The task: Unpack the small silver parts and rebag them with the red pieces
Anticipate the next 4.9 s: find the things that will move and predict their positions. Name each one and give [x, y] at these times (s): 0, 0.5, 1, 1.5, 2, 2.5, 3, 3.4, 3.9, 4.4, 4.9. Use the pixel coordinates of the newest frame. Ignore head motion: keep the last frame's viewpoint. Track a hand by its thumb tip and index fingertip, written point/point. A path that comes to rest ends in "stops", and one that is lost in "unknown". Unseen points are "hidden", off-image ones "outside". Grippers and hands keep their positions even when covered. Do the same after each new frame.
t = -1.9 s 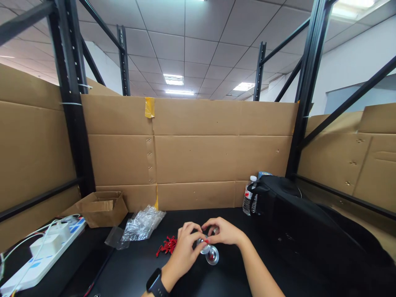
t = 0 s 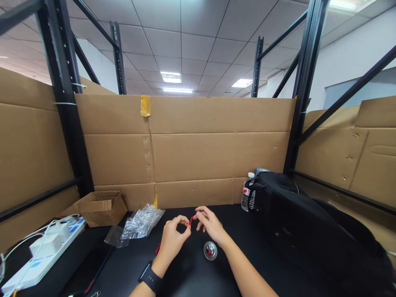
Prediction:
small silver disc: [210, 251] [210, 251] [210, 251] [198, 249] [198, 231] [196, 220] [216, 226] [216, 227] [221, 238] [224, 241] [222, 241]
small red piece: [191, 220] [174, 236] hidden hidden hidden hidden hidden hidden hidden hidden hidden
small red piece: [210, 252] [210, 252] hidden hidden hidden [186, 219] [171, 234] hidden hidden hidden hidden
left hand: [188, 226]/[189, 225] [172, 238]/[178, 236] [207, 260]/[216, 263] [196, 246]/[205, 248] [195, 229]/[197, 230] [186, 221]/[188, 221] [168, 235]/[175, 231] [168, 231]/[171, 225] [169, 259]/[170, 243] [162, 258]/[163, 248] [155, 270]/[151, 257]
right hand: [197, 213]/[195, 212] [214, 231]/[213, 221] [212, 230]/[211, 220] [206, 235]/[202, 225] [198, 244]/[193, 229] [193, 231]/[194, 220] [217, 232]/[217, 221] [215, 234]/[214, 221] [221, 242]/[220, 227] [223, 248]/[226, 230] [226, 251]/[224, 235]

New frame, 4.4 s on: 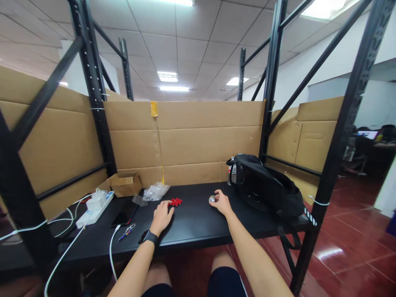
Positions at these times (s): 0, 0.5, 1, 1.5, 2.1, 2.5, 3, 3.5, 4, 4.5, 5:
small silver disc: [212, 200] [211, 199] [211, 199] [211, 199] [211, 199] [211, 199] [211, 199] [211, 199] [211, 199] [211, 199] [207, 191]
left hand: [172, 208]/[171, 204] [168, 213]/[164, 208] [169, 213]/[164, 208] [169, 212]/[165, 207] [169, 212]/[164, 207] [169, 212]/[164, 207] [170, 212]/[164, 207] [170, 212]/[164, 206] [169, 211]/[165, 206] [170, 191]/[173, 191] [179, 197]/[180, 197]
right hand: [211, 203]/[214, 194] [213, 204]/[212, 196] [212, 204]/[219, 198] [211, 203]/[216, 201] [211, 204]/[216, 201] [211, 204]/[216, 201] [211, 204]/[216, 201] [211, 204]/[217, 201] [210, 204]/[216, 200] [206, 196]/[210, 193] [206, 193]/[207, 186]

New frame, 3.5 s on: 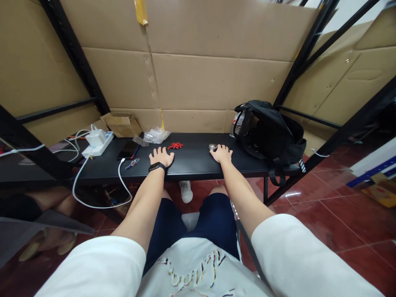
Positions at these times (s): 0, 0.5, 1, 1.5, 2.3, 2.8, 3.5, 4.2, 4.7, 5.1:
small silver disc: [212, 148] [212, 148] [212, 148] [208, 139] [208, 139] [208, 139] [207, 134] [189, 132] stops
left hand: [172, 152]/[166, 148] [171, 152]/[167, 148] [171, 135]/[174, 136] [181, 141]/[181, 141] [181, 143]/[182, 145] [181, 137]/[182, 137] [183, 137]/[184, 137] [189, 135]/[189, 136] stops
right hand: [212, 149]/[217, 148] [211, 149]/[217, 147] [207, 143]/[211, 142] [207, 141]/[209, 135] [207, 142]/[208, 136] [208, 140]/[208, 136] [205, 137]/[206, 133] [189, 136]/[191, 130] [189, 137]/[191, 131] [192, 134]/[191, 136]

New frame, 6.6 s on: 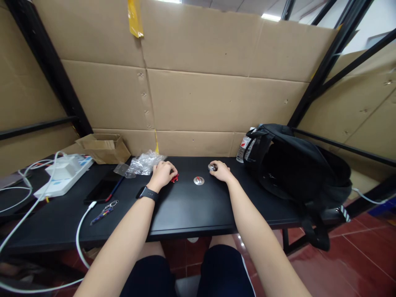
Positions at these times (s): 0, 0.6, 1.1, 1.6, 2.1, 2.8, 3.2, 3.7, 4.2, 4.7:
small silver disc: [212, 167] [209, 162] [189, 161] [188, 165] [191, 164] [188, 177] [188, 179] [188, 179] [192, 180] [191, 173]
small clear plastic bag: hidden hidden hidden hidden hidden hidden hidden [161, 155] [194, 166] [194, 166]
small red piece: [199, 180] [199, 180] [199, 180] [199, 180] [199, 180] [197, 179] [196, 178] [199, 177] [200, 178] [200, 171]
small red piece: [175, 176] [187, 167] [187, 162] [189, 163] [191, 164] [188, 174] [189, 179] [189, 179] [191, 177] [191, 172]
left hand: [176, 172]/[176, 175] [187, 169]/[187, 167] [188, 163]/[188, 163] [187, 165]/[189, 164] [188, 165]/[189, 164] [190, 175]/[190, 176] [176, 165]/[178, 161] [161, 157]/[161, 157] [192, 177]/[193, 176] [189, 172]/[190, 174]
right hand: [212, 172]/[210, 165] [209, 166]/[209, 162] [190, 169]/[191, 161] [189, 170]/[191, 163] [193, 166]/[193, 169] [195, 176]/[195, 171] [199, 181]/[197, 180] [198, 180]/[198, 179] [200, 179]/[199, 180] [200, 173]/[199, 174]

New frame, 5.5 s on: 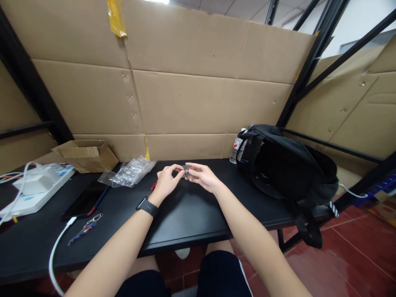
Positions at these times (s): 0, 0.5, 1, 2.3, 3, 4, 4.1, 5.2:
small silver disc: [186, 172] [201, 164] [199, 169] [193, 176] [188, 180] [188, 179] [188, 179] [169, 165]
small silver disc: [187, 172] [202, 166] [200, 170] [194, 177] [190, 181] [190, 180] [190, 180] [170, 166]
small clear plastic bag: [187, 171] [187, 172] [188, 176] [189, 179] [188, 181] [188, 179] [188, 179] [170, 164]
small red piece: [184, 169] [200, 161] [201, 168] hidden [188, 178] hidden hidden hidden
left hand: [183, 171]/[183, 171] [185, 184]/[187, 180] [192, 190]/[196, 184] [186, 193]/[195, 190] [183, 181]/[184, 181] [183, 178]/[186, 179] [185, 179]/[186, 180] [164, 162]/[162, 159]
right hand: [189, 171]/[186, 165] [202, 159]/[202, 156] [198, 175]/[196, 165] [193, 179]/[197, 175] [195, 184]/[193, 177] [195, 181]/[191, 180] [194, 184]/[190, 180] [200, 172]/[199, 169]

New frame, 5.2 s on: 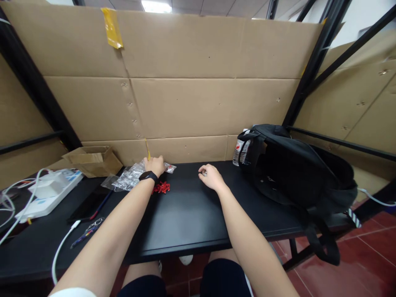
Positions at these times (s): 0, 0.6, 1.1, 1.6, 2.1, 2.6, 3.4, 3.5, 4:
small silver disc: [203, 172] [204, 175] [206, 174] [192, 169] [180, 172] [179, 175] [185, 174] stops
small clear plastic bag: [169, 168] [159, 167] stops
left hand: [165, 165]/[162, 162] [171, 188]/[169, 185] [177, 182]/[176, 183] [178, 179]/[176, 179] [178, 174]/[179, 174] [178, 175]/[180, 176] [181, 175]/[185, 176] stops
right hand: [200, 175]/[199, 173] [205, 178]/[202, 171] [208, 181]/[204, 170] [192, 175]/[190, 165] [180, 181]/[182, 167] [178, 181]/[183, 174] [186, 172]/[182, 177] [185, 174]/[184, 178] [184, 176]/[185, 177]

